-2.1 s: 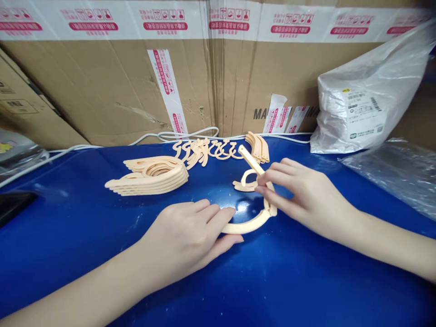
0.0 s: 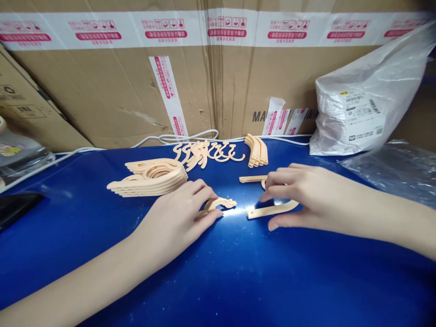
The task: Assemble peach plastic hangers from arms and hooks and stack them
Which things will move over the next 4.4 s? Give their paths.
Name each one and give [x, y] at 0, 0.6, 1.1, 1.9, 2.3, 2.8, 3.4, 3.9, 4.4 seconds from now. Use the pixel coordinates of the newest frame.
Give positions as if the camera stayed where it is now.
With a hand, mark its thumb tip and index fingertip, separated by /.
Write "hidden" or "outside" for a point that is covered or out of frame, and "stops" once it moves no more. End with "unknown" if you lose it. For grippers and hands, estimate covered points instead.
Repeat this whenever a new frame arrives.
peach folding hanger arms: [286, 202] [280, 186] [277, 175] [273, 176] [274, 172] [275, 177] [271, 187] [271, 184] [270, 189]
left hand: [219, 209]/[216, 206] [216, 213]/[214, 218] [211, 204]/[223, 201] [222, 208]/[231, 218] [220, 213]/[226, 225] [227, 224]/[217, 228] [216, 222]/[211, 227] [222, 226]/[212, 232] [212, 220]/[210, 228]
right hand: [267, 218]/[265, 205] [251, 221]/[250, 218] [255, 211]/[241, 206] [246, 216]/[247, 210] [246, 218]/[245, 210] [245, 225]/[243, 216] [245, 231]/[246, 230] stops

